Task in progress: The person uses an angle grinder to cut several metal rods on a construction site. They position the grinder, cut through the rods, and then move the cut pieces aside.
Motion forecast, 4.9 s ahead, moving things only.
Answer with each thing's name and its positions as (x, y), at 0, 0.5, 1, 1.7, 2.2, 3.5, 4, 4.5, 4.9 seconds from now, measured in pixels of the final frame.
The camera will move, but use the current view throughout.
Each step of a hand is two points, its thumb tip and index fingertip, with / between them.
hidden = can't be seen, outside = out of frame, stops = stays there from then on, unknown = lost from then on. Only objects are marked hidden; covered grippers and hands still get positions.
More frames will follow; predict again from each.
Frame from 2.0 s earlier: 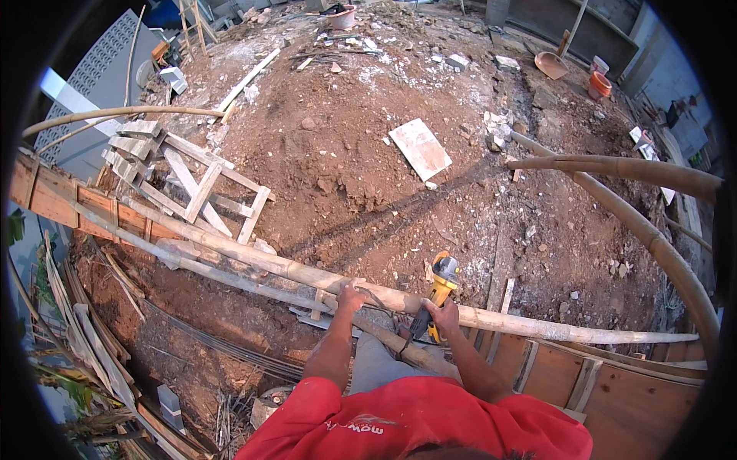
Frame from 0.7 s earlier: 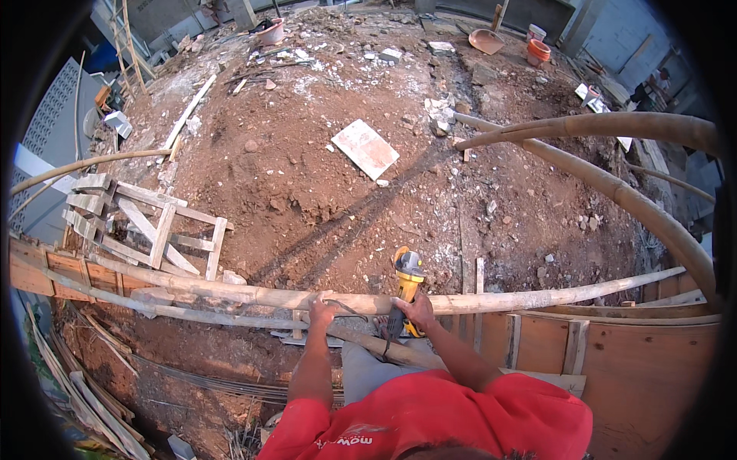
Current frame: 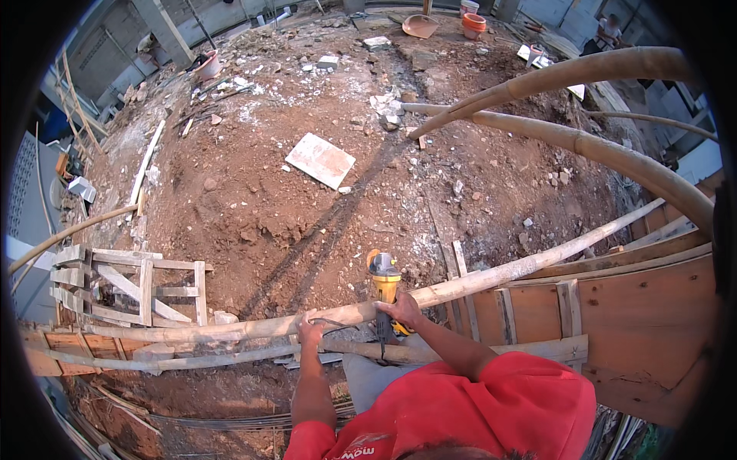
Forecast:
yellow angle grinder: (386, 287) (387, 288) (386, 288) (387, 289) (370, 292) (317, 363) (313, 365) (307, 358) (331, 330)
yellow and black tape measure: (401, 329) (401, 328) (401, 328) (403, 329) (396, 338) (424, 327) (483, 262) (497, 268) (507, 272)
left hand: (324, 322)/(310, 310) (326, 321)/(311, 311) (325, 321)/(312, 311) (324, 325)/(309, 312) (341, 328)/(337, 323) (324, 365)/(326, 351) (317, 365)/(320, 353) (307, 354)/(307, 336) (339, 331)/(339, 315)
right hand: (377, 306)/(387, 299) (378, 307)/(388, 300) (378, 307)/(387, 298) (378, 307)/(388, 300) (364, 316)/(369, 303) (414, 303)/(406, 313) (475, 258)/(491, 255) (503, 262)/(513, 262) (516, 230)/(525, 229)

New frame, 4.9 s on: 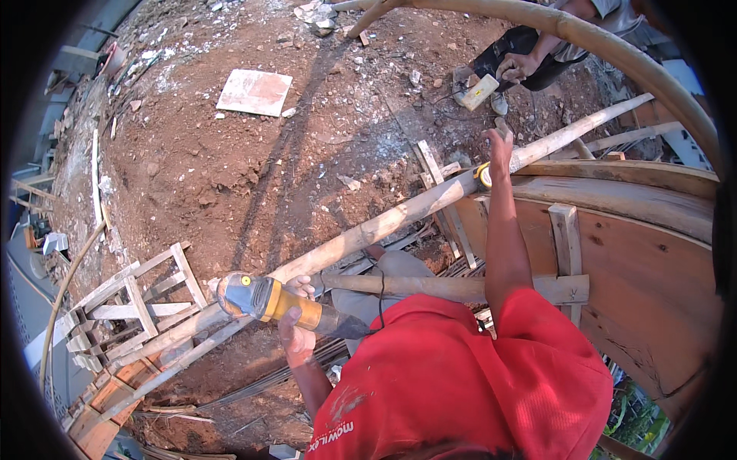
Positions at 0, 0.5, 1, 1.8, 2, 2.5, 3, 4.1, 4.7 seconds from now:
yellow angle grinder: (290, 308) (300, 270) (306, 275) (304, 318) (282, 317) (284, 313) (281, 310) (315, 404) (242, 392)
white power strip: (478, 92) (458, 121) (367, 244) (314, 268) (290, 275) (293, 274) (295, 280) hidden hidden
left hand: (296, 310)/(295, 284) (304, 276)/(312, 254) (300, 278)/(316, 248) (304, 318)/(306, 295) (296, 313)/(283, 293) (313, 312)/(298, 296) (306, 312)/(293, 292) (301, 401)/(300, 388) (257, 407)/(254, 399)
right hand: (488, 127)/(499, 121) (451, 117)/(446, 110) (372, 254)/(337, 226) (313, 284)/(304, 246) (331, 275)/(326, 255) (312, 286)/(305, 277) (308, 281)/(302, 273) (293, 259)/(288, 247) (257, 399)/(253, 390)

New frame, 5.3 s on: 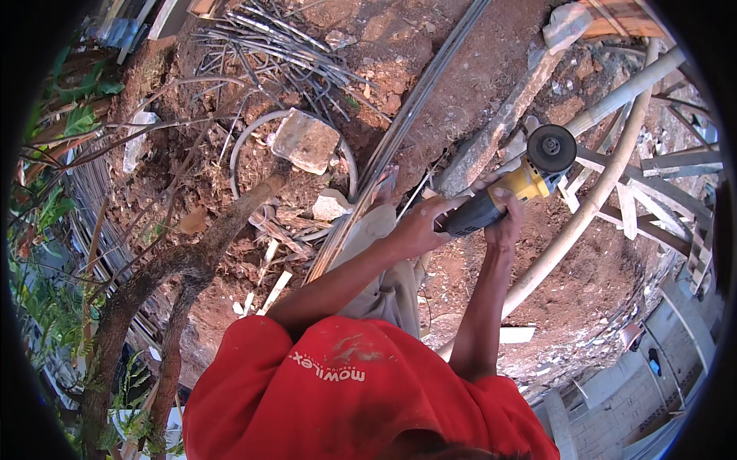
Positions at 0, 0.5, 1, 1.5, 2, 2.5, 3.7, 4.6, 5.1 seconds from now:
yellow angle grinder: (510, 190) (481, 178) (471, 161) (463, 122) (460, 114) (460, 114) (468, 121) (481, 119) (462, 115)
bundle of long metal rods: (420, 92) (420, 92) (420, 92) (420, 92) (416, 113) stops
left hand: (452, 237)/(463, 198) (445, 227)/(442, 200) (463, 217)/(444, 194) (390, 129)/(380, 137) (399, 135)/(386, 144) (401, 137)/(389, 150) (406, 153)/(386, 152) stops
right hand: (497, 190)/(496, 177) (470, 172)/(472, 171) (457, 163)/(461, 160) (453, 132)/(457, 120) (456, 125)/(456, 112) (456, 125)/(455, 111) (462, 132)/(462, 116) (475, 129)/(476, 118) (460, 127)/(458, 111)

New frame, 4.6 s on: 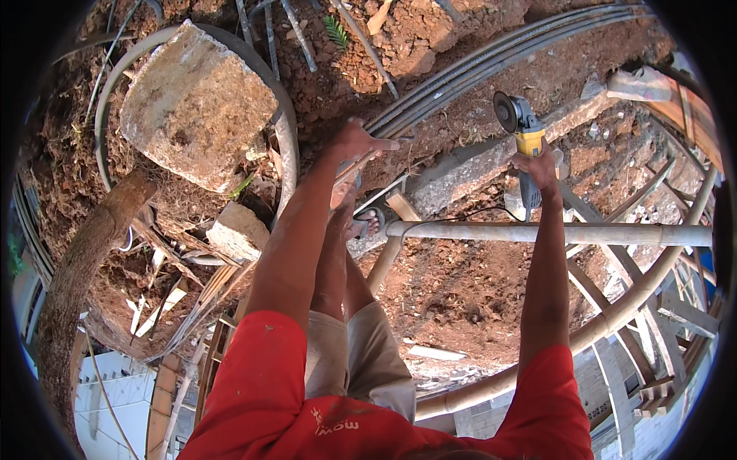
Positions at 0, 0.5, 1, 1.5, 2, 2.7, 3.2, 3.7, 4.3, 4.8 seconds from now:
yellow angle grinder: (530, 145) (507, 127) (507, 127) (507, 120) (516, 131) (503, 132) stops
bundle of long metal rods: (438, 92) (434, 94) (431, 95) (432, 94) (432, 94) (431, 95) (428, 95) (424, 99) stops
right hand: (514, 154)/(520, 138) (497, 144)/(500, 116) (497, 145)/(503, 115) (506, 139)/(511, 104) (510, 148)/(520, 121) (490, 146)/(496, 124) (491, 146)/(497, 121) (490, 144)/(499, 126) stops

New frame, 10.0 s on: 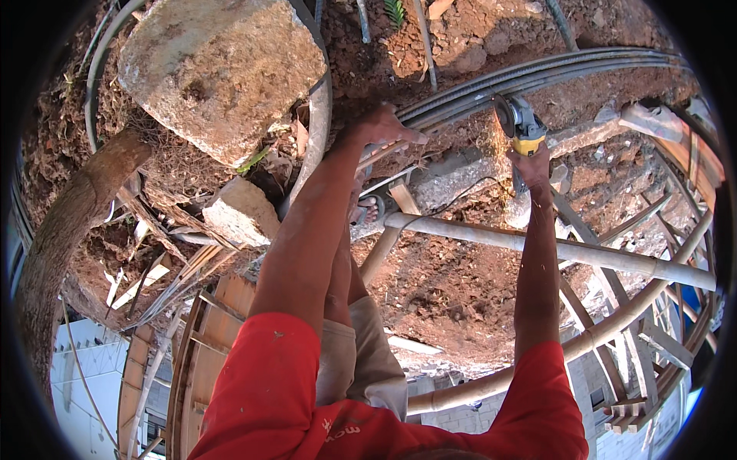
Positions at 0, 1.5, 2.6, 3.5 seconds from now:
left hand: (427, 147)/(389, 130) (425, 145)/(389, 118) (423, 145)/(385, 119) (425, 148)/(388, 113)

